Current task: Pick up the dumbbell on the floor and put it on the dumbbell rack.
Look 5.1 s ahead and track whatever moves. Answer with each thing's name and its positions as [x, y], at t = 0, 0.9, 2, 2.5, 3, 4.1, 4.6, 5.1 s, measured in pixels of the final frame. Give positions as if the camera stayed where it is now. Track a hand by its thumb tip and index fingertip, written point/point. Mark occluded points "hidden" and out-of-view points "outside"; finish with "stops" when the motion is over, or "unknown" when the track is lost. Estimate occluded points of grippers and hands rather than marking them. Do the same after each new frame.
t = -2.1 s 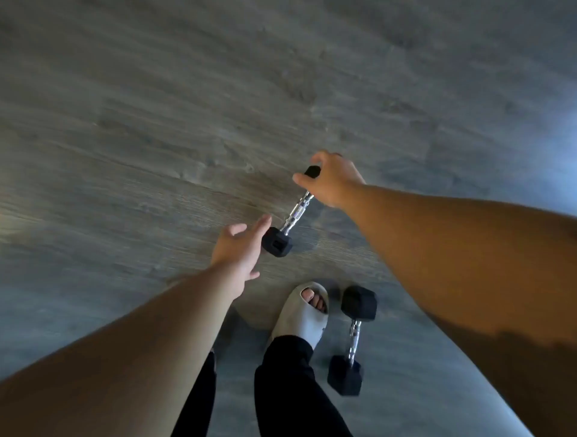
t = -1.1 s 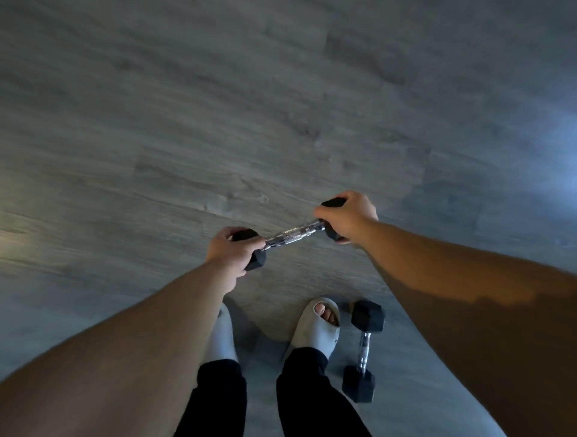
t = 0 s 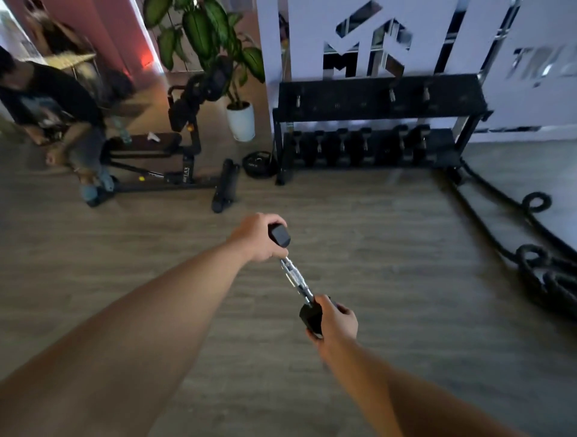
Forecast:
small black hex dumbbell: [297, 279] [284, 115] [295, 77] [309, 83] [313, 99] [313, 105] stops
black hex dumbbell with chrome handle: [298, 100] [298, 100] [298, 100] [298, 100] [298, 100] [299, 101] [296, 101] [304, 86]
left hand: [286, 251]/[285, 227] [279, 91]/[280, 78] [295, 58]/[299, 50] [310, 65]/[313, 60] [314, 84]/[318, 81] [300, 95]/[305, 93] [295, 94]/[300, 91] [304, 77]/[309, 75]
right hand: [313, 295]/[321, 299] [292, 121]/[298, 128] [298, 78]/[302, 87] [310, 83]/[312, 90] [315, 97]/[319, 105] [300, 105]/[305, 117] [298, 106]/[303, 115] [306, 92]/[312, 100]

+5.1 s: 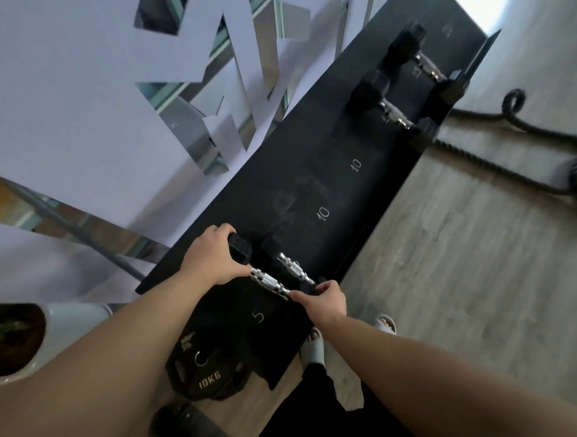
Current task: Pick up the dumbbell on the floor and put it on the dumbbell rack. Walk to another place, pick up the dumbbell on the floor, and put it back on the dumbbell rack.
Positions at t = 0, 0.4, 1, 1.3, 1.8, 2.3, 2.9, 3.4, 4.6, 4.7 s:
black hex dumbbell with chrome handle: [269, 282] [313, 213] [363, 159] [368, 161] [370, 159] [368, 159] [371, 164] [371, 164] hidden hidden
left hand: [253, 270]/[236, 238] [301, 198]/[283, 171] [353, 142]/[339, 119] [358, 142]/[345, 118] [353, 145]/[348, 115] [351, 148]/[346, 117] [365, 139]/[353, 123] [520, 142]/[486, 144] unknown
right hand: [291, 291]/[316, 287] [330, 223]/[353, 227] [376, 165]/[396, 172] [387, 170]/[403, 174] [391, 173]/[403, 175] [392, 172]/[404, 176] [408, 162]/[415, 163] outside unknown

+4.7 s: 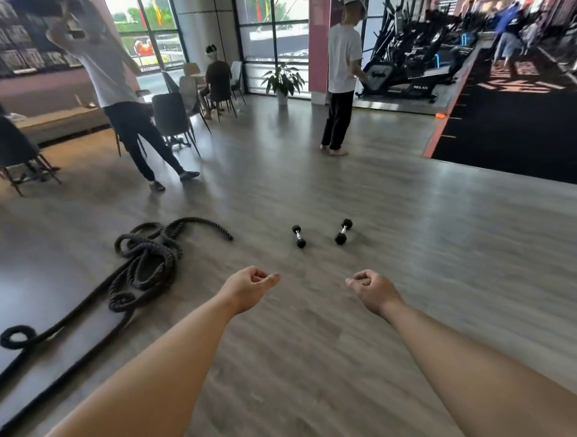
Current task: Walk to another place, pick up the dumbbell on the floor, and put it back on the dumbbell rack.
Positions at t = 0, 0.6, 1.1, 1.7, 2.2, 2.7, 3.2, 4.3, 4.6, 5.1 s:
small black hex dumbbell: [298, 236] [298, 236] [298, 236] [298, 236] [298, 236] [298, 236] [298, 236] [318, 202] [333, 177] [366, 183]
left hand: [281, 270]/[270, 278] [276, 177]/[270, 187] [297, 146]/[290, 156] [282, 138]/[279, 149] [304, 156]/[301, 162] [305, 176]/[302, 179] [307, 206]/[304, 209] [320, 196]/[323, 194] [338, 170]/[342, 169] [376, 172]/[386, 172]
right hand: [346, 278]/[352, 280] [315, 189]/[320, 192] [325, 167]/[328, 172] [306, 172]/[308, 177] [310, 183]/[310, 190] [307, 196]/[308, 203] [307, 220]/[307, 228] [320, 206]/[319, 212] [336, 183]/[335, 189] [360, 191]/[355, 196]

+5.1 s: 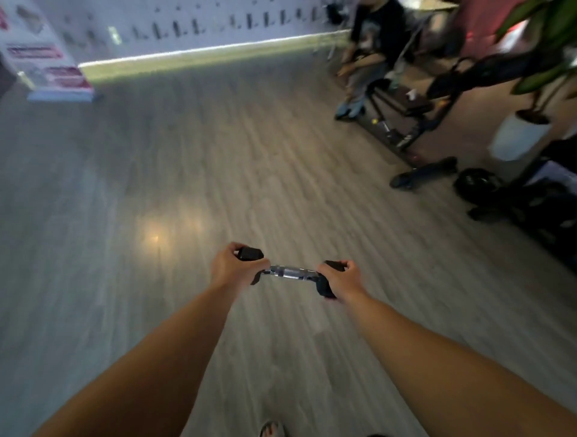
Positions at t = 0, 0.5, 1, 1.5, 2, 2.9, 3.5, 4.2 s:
small black hex dumbbell: [292, 272] [421, 166] [514, 118] [571, 95] outside outside outside outside
left hand: [268, 265]/[254, 254] [416, 144]/[404, 130] [517, 96]/[505, 80] outside outside outside outside outside
right hand: [317, 267]/[331, 265] [451, 169]/[460, 178] [528, 134]/[533, 144] outside outside outside outside/[576, 161] outside

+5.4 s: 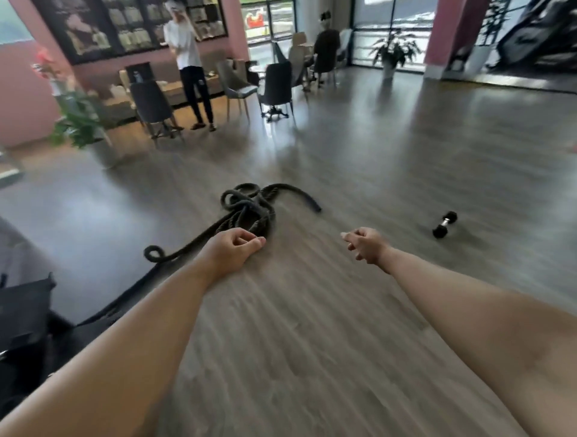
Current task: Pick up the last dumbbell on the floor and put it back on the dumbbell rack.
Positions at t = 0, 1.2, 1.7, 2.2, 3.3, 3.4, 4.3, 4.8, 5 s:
larger black hex dumbbell: [444, 224] [444, 224] [444, 224] [444, 224] [444, 224] [444, 224] [447, 222] [488, 195] [518, 181]
left hand: [268, 239]/[260, 246] [433, 128]/[427, 134] [454, 109]/[449, 114] [475, 99]/[470, 105] [503, 170]/[495, 175] [499, 179]/[492, 185] [453, 216]/[458, 217] [498, 188]/[508, 192] [529, 175]/[542, 179]
right hand: [342, 235]/[348, 241] [478, 151]/[478, 158] [476, 128]/[476, 138] [474, 138]/[470, 147] [481, 185]/[475, 194] [475, 193]/[469, 202] [447, 226]/[446, 232] [486, 198]/[482, 207] [513, 184]/[509, 193]

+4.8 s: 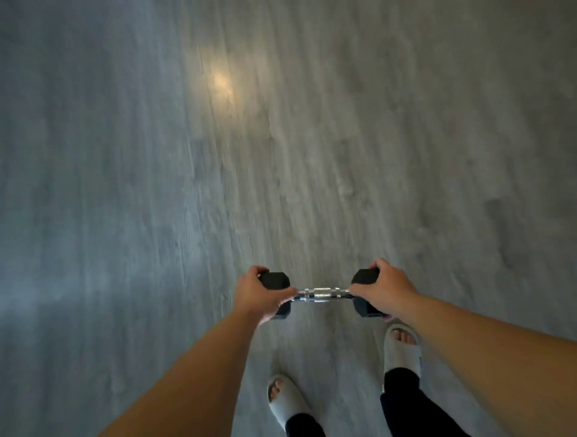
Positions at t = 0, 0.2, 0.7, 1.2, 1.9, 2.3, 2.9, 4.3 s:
larger black hex dumbbell: [322, 295] [395, 221] outside hidden hidden hidden hidden hidden
left hand: [298, 293]/[272, 275] [363, 211]/[316, 190] unknown
right hand: [346, 288]/[365, 276] [439, 215]/[465, 203] outside unknown

